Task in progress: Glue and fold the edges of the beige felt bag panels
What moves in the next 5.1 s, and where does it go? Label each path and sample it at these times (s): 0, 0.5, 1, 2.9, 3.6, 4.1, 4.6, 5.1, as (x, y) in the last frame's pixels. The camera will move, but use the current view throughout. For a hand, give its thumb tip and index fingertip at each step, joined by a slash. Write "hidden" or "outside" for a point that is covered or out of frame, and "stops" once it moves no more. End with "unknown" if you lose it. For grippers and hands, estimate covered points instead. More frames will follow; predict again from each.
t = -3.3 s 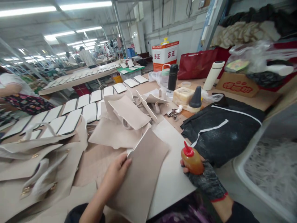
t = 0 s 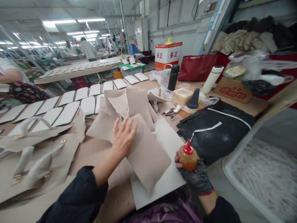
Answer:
amber glue bottle with red nozzle: (188, 158) (188, 158) (190, 157) hidden (182, 148) (178, 140) stops
beige felt bag panel: (145, 152) (146, 147) hidden (138, 158) stops
left hand: (131, 131)/(136, 124) (129, 153)/(140, 146) unknown
right hand: (194, 154)/(184, 150) (194, 154)/(183, 149) (200, 159)/(186, 149) unknown

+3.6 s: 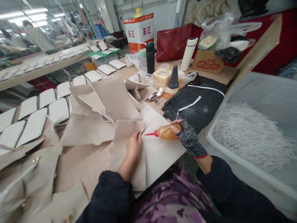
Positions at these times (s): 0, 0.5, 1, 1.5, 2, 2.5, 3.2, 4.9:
amber glue bottle with red nozzle: (167, 132) (162, 126) (162, 125) (162, 125) (163, 128) (164, 135) (168, 151) (170, 136)
right hand: (172, 126)/(174, 123) (165, 122)/(166, 118) (164, 120)/(165, 117) (165, 120)/(166, 117) (166, 122)/(167, 119) (167, 129)/(169, 126) (172, 142)/(172, 140) (175, 129)/(165, 135)

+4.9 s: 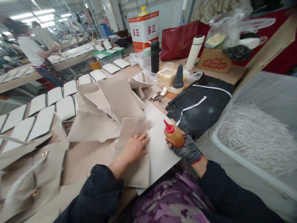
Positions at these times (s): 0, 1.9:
amber glue bottle with red nozzle: (174, 135) (171, 125)
beige felt bag panel: (133, 151) (131, 158)
left hand: (146, 152)/(150, 138) (116, 164)/(112, 158)
right hand: (179, 129)/(168, 134) (151, 149)/(149, 145)

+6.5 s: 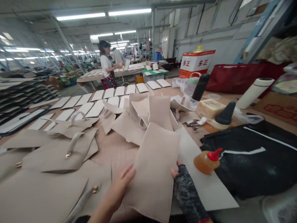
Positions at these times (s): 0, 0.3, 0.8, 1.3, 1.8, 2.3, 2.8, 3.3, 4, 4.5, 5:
amber glue bottle with red nozzle: (207, 162) (207, 162) (207, 162) (211, 165) (215, 169) (195, 166) (186, 157) (185, 154) (185, 158) (186, 170) (189, 183)
beige felt bag panel: (153, 170) (134, 186) (141, 174) (141, 181) (140, 176) (141, 178) (141, 178) stops
left hand: (135, 168)/(141, 163) (111, 166)/(121, 167) (164, 163)/(160, 158) (159, 170)/(154, 159) (154, 166)/(157, 162) (155, 155)/(157, 155) stops
right hand: (172, 168)/(172, 162) (183, 171)/(186, 152) (185, 179)/(183, 176) unknown

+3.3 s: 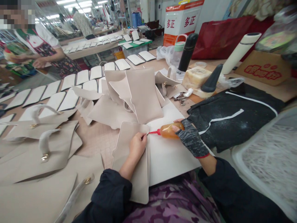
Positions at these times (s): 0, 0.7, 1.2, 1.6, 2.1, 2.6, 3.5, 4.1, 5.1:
amber glue bottle with red nozzle: (171, 131) (172, 134) (173, 146) (176, 157) (180, 171) (194, 137) (189, 130) (185, 126) (185, 126)
beige felt bag panel: (132, 160) (132, 160) (132, 160) (133, 159) (134, 158) (133, 159) (131, 159) (137, 157) (135, 153)
left hand: (145, 136)/(147, 135) (146, 137)/(148, 136) (145, 137)/(148, 136) (145, 137)/(147, 136) (145, 137)/(147, 136) (146, 138)/(148, 136) (121, 150)/(119, 147) (123, 154)/(124, 153) (124, 152)/(126, 149)
right hand: (175, 126)/(176, 123) (175, 127)/(176, 126) (177, 137)/(177, 135) (179, 147)/(179, 145) (181, 159)/(180, 157) (199, 137)/(187, 136) unknown

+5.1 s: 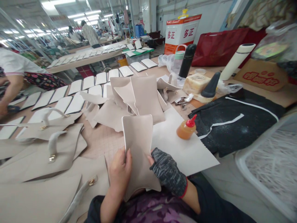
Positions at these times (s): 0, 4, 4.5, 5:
beige felt bag panel: (139, 155) (99, 96) stops
beige felt bag panel: hidden (133, 164) (137, 156) (136, 157)
left hand: (128, 153)/(130, 150) (128, 157)/(124, 148) (151, 154)/(147, 143) (153, 148)/(150, 142)
right hand: (150, 156)/(150, 155) (147, 149)/(147, 147) (187, 135)/(194, 130) (192, 132)/(191, 125)

